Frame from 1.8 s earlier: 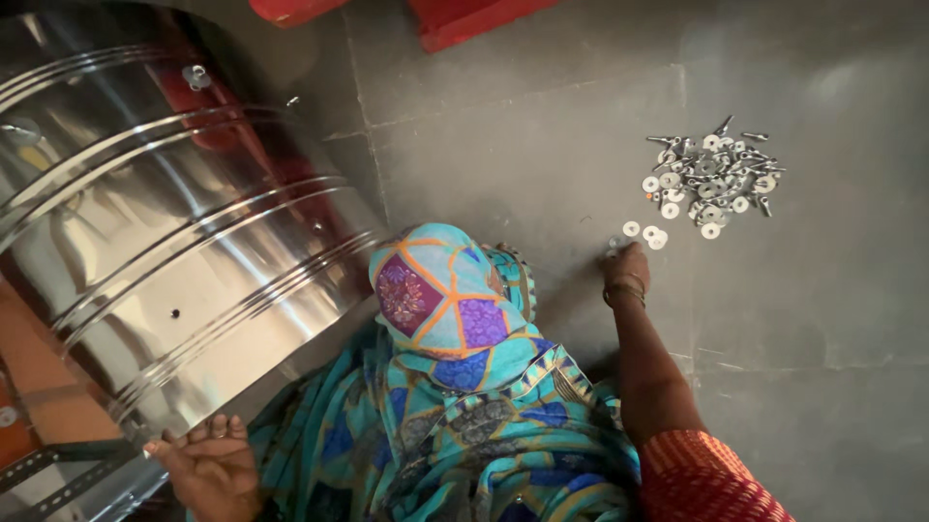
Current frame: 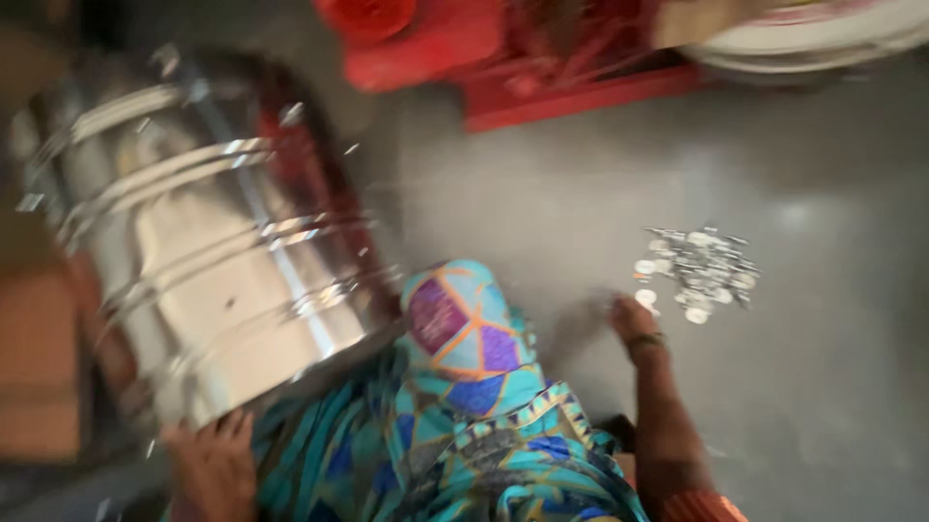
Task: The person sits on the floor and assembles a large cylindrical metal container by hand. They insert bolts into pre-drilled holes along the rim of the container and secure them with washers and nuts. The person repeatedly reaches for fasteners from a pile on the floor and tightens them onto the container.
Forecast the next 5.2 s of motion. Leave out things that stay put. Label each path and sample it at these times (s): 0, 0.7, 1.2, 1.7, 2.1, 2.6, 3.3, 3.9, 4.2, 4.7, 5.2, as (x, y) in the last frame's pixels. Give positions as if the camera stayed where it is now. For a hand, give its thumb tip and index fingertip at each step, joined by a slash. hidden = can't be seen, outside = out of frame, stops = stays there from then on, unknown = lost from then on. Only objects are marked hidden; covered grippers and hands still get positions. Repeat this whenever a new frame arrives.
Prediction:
large shiny steel cylinder: (211, 246) (211, 313) (212, 374) (212, 374) (212, 374) (212, 374) (212, 374) (212, 374) (250, 311) (239, 333) (252, 333)
metal eye bolt: hidden (387, 373) (386, 394) (366, 424) (339, 443) (348, 439) (322, 463) (322, 430) (273, 446) (285, 437) (293, 450)
round metal washer: hidden (390, 394) (388, 411) (387, 428) (393, 395) (375, 402) (343, 432) (321, 435) (273, 448) (288, 434) (298, 447)
right hand: (605, 303)/(608, 291) (386, 385)/(375, 374) (385, 402)/(385, 387) (381, 411)/(376, 411) (392, 389)/(391, 386) (382, 404)/(371, 385) (369, 413)/(358, 398) (351, 358)/(343, 365) (400, 263)/(385, 268) (441, 268)/(423, 270) (476, 270)/(458, 280)

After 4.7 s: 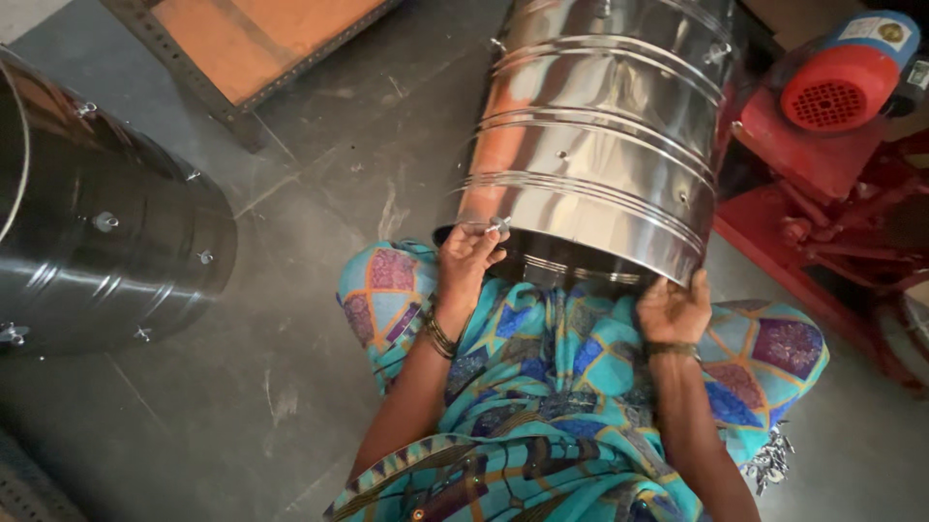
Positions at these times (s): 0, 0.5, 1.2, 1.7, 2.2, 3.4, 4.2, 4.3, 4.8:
large shiny steel cylinder: (598, 142) (613, 155) (608, 154) (613, 148) (640, 157) (575, 120) (505, 97) stops
metal eye bolt: (493, 226) (495, 241) (558, 160) (560, 162) (563, 163) (513, 138) (438, 113) (441, 108) (425, 124)
round metal washer: (498, 228) (501, 243) (563, 164) (559, 167) hidden hidden hidden hidden hidden
left hand: (493, 233)/(489, 230) (494, 247)/(491, 244) (563, 165)/(552, 158) (571, 169)/(559, 163) (567, 171)/(562, 154) (515, 148)/(503, 139) (463, 99)/(452, 92) (465, 96)/(453, 89) (451, 107)/(439, 103)
right hand: (703, 270)/(689, 256) (717, 298)/(691, 288) (703, 310)/(645, 297) (694, 310)/(642, 297) (659, 354)/(628, 345) (696, 429)/(700, 427) (692, 409)/(692, 410) (686, 407)/(689, 410) (678, 417)/(678, 415)

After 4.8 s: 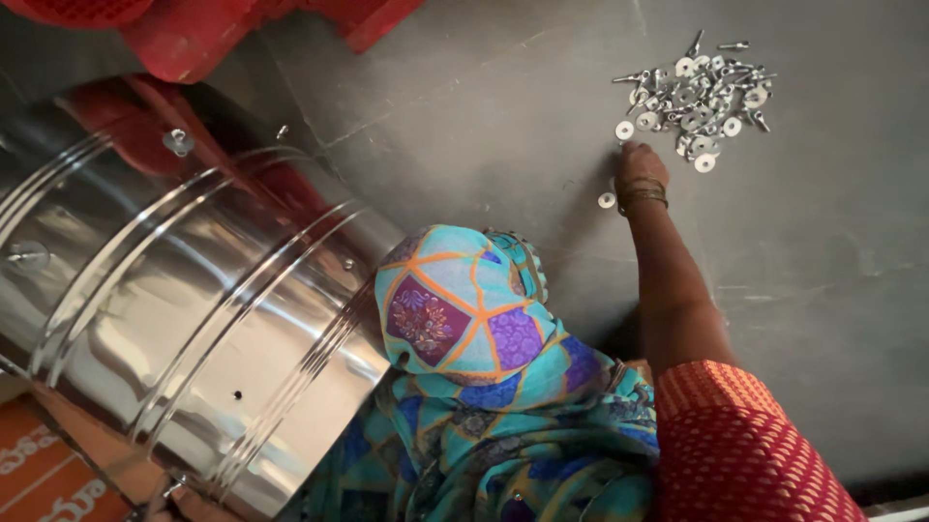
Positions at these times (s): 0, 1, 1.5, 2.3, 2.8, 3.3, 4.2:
large shiny steel cylinder: (196, 304) (218, 265) (189, 325) (206, 295) (195, 307) (198, 325) (217, 339)
metal eye bolt: (173, 486) (221, 381) (208, 417) (210, 420) (214, 431) (216, 452) (244, 474)
left hand: (159, 463)/(161, 455) (248, 385)/(251, 382) (213, 417)/(211, 409) (216, 416)/(208, 412) (216, 429)/(211, 427) (223, 450)/(211, 447) (252, 471)/(233, 475)
right hand: (629, 158)/(630, 152) (358, 489)/(351, 482) (317, 365)/(316, 362) (303, 349)/(299, 348) (311, 316)/(303, 315) (317, 310)/(305, 308) (364, 283)/(344, 283)

